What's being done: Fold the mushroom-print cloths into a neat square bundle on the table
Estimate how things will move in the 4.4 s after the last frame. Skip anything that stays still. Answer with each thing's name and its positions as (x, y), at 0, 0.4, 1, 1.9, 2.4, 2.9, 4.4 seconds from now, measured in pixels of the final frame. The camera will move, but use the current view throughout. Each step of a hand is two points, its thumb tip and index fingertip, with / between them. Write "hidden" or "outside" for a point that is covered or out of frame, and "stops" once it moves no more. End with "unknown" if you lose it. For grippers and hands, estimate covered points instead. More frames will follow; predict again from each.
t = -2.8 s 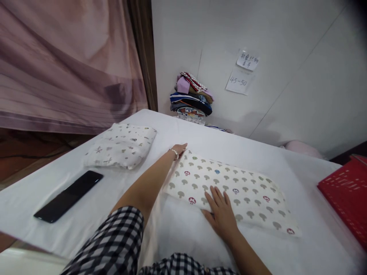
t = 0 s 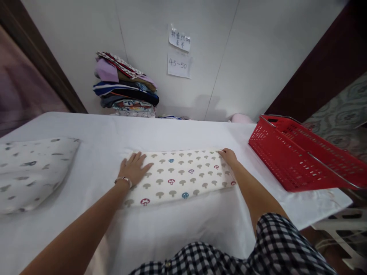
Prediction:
left hand: (151, 165)/(145, 156) (151, 164)/(146, 156) (149, 160)/(146, 154) (138, 210)/(141, 191) (121, 206)/(139, 190) (139, 202)/(143, 184) (149, 167)/(142, 157)
right hand: (220, 152)/(221, 152) (201, 158)/(202, 150) (198, 168)/(198, 160) (221, 189)/(218, 177) (231, 184)/(221, 175) unknown

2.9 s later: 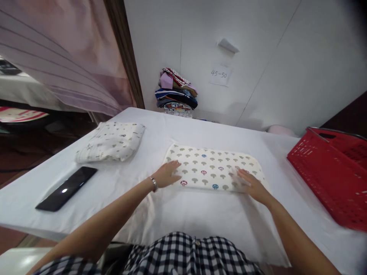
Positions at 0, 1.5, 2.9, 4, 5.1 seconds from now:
left hand: (178, 176)/(181, 164) (186, 154)/(181, 145) (186, 153)/(181, 146) (186, 153)/(180, 145) (179, 177)/(178, 164)

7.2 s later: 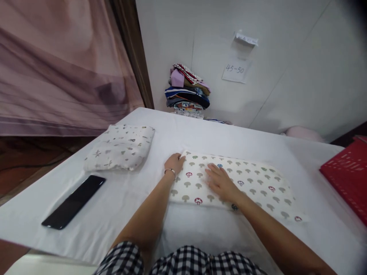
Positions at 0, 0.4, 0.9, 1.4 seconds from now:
right hand: (207, 183)/(203, 171) (204, 166)/(203, 158) (206, 166)/(204, 158) (231, 159)/(228, 157)

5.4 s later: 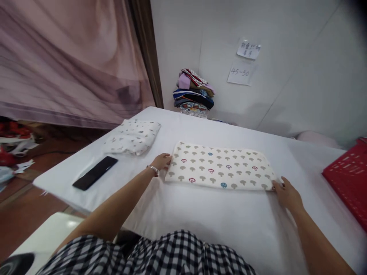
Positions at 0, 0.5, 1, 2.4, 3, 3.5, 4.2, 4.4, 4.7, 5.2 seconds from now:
left hand: (173, 157)/(172, 156) (170, 177)/(168, 171) (172, 178)/(171, 175) unknown

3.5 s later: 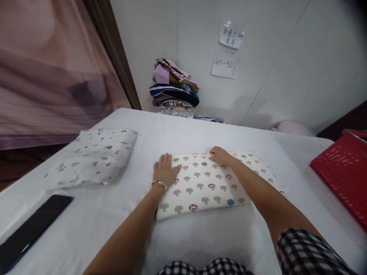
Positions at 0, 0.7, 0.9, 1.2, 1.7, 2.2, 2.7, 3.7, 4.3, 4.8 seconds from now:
right hand: (210, 158)/(209, 155) (211, 157)/(209, 154) (211, 157)/(209, 155) (211, 157)/(212, 156) (212, 155)/(213, 154) (212, 154)/(214, 155) (229, 155)/(233, 155) (249, 151)/(249, 152) stops

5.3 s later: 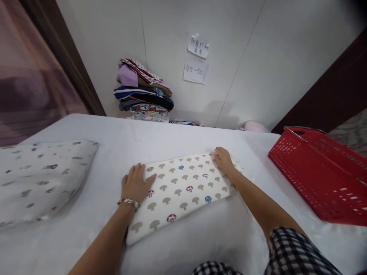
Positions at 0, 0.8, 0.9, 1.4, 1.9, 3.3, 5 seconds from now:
left hand: (153, 175)/(144, 165) (154, 174)/(144, 164) (155, 174)/(144, 164) (155, 174)/(145, 165) (143, 174)/(140, 168) (140, 212)/(132, 205) (144, 175)/(131, 173)
right hand: (216, 155)/(214, 150) (223, 160)/(224, 154) (223, 160)/(225, 154) (222, 169)/(223, 161) unknown

